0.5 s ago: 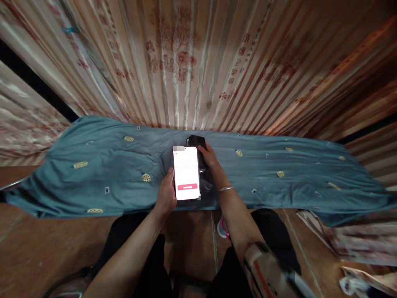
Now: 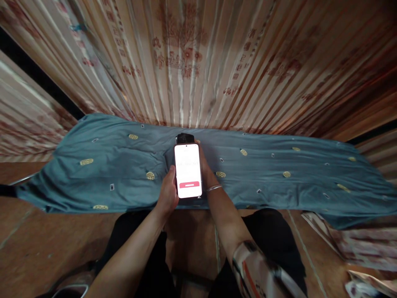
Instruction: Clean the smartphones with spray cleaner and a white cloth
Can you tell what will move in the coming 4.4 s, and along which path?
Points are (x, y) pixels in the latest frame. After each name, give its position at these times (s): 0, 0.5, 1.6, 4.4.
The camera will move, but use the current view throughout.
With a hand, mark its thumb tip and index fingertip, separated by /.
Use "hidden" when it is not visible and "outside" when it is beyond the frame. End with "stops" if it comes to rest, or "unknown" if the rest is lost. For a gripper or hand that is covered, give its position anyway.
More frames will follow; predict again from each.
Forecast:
smartphone with white and red display: (188, 171) (201, 171) (235, 170) (333, 174)
left hand: (175, 164)/(184, 162) (185, 162)/(193, 159) (212, 160)/(225, 162) (213, 171)/(220, 176)

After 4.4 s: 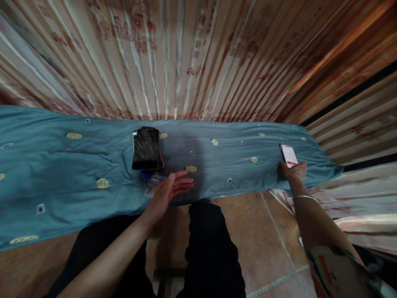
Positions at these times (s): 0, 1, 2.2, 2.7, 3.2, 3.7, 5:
small spray bottle with blue top: (153, 177) (151, 177) (169, 181) (171, 172) (180, 169) (177, 166) (170, 170)
white cloth: (152, 190) (151, 193) (159, 188) (164, 183) (171, 183) (165, 172) (152, 173)
left hand: (174, 171)/(188, 174) (151, 187)/(151, 192) (158, 190)/(151, 177) (160, 183)/(159, 177) (172, 182)/(168, 175) (168, 185)/(166, 175) (143, 171)/(144, 172)
right hand: (279, 160)/(300, 158) (157, 183)/(156, 177) (156, 185)/(163, 180) (159, 176)/(163, 168) (166, 168)/(171, 164) (165, 166)/(170, 170) (165, 162)/(170, 161)

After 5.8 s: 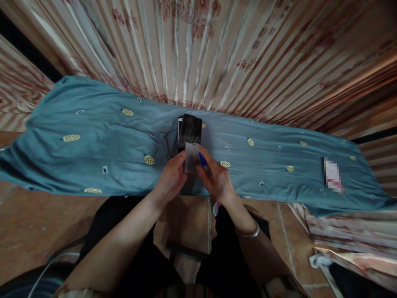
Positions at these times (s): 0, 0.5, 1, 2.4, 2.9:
small spray bottle with blue top: (206, 167) (207, 168) (207, 169) (218, 180) (218, 180)
white cloth: (192, 157) (194, 160) (194, 160) (205, 161) (213, 146)
left hand: (191, 152)/(198, 152) (190, 153)/(198, 154) (191, 153)/(198, 155) (193, 151)/(202, 149) (191, 143)/(195, 141)
right hand: (197, 168)/(196, 147) (201, 168)/(197, 152) (201, 169)/(197, 153) (219, 155)/(205, 162) (223, 140)/(213, 138)

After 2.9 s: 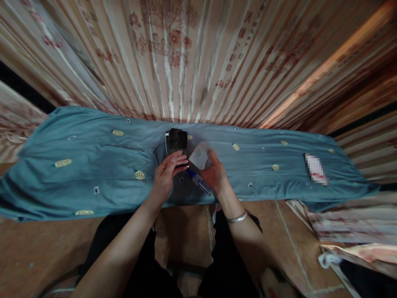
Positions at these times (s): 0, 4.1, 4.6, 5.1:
black smartphone: (178, 144) (187, 154) (190, 164) (189, 160)
white cloth: (200, 156) (178, 151) (188, 145) (191, 145)
left hand: (176, 156)/(181, 153) (174, 159)/(184, 158) (187, 163)/(194, 162) unknown
right hand: (208, 149)/(199, 148) (180, 166)/(175, 152) (189, 158)/(187, 141) (189, 159)/(190, 142)

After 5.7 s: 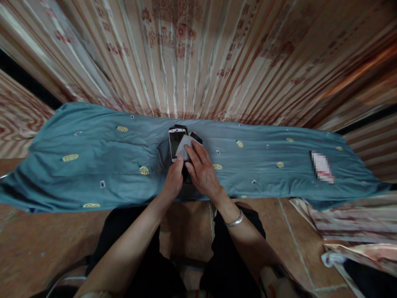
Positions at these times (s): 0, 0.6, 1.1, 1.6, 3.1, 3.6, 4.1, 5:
black smartphone: (190, 151) (192, 160) (191, 154) (191, 149) (196, 160) (195, 155) stops
white cloth: (184, 147) (195, 142) (193, 147) (188, 152) (200, 144) (197, 144) (190, 150) (188, 146)
right hand: (186, 163)/(183, 145) (191, 158)/(198, 135) (186, 162)/(192, 140) (182, 170)/(185, 146) (196, 156)/(203, 134) (190, 161)/(198, 139) (183, 169)/(189, 144) (185, 166)/(188, 143)

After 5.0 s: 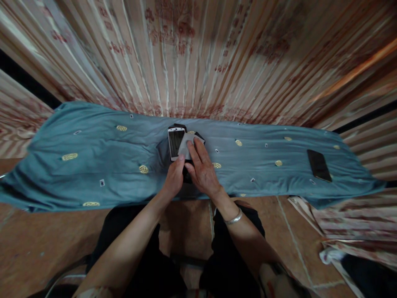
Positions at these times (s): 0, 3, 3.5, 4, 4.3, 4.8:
black smartphone: (192, 151) (187, 151) (194, 151) (200, 150) (199, 151) (201, 161)
white cloth: (187, 145) (191, 145) (192, 150) (198, 142) (196, 143) (204, 138)
left hand: (184, 151)/(193, 160) (173, 144)/(190, 142) unknown
right hand: (184, 164)/(187, 142) (184, 162)/(191, 141) (185, 168)/(189, 148) (194, 157)/(198, 138) (193, 159)/(196, 139) (200, 153)/(207, 132)

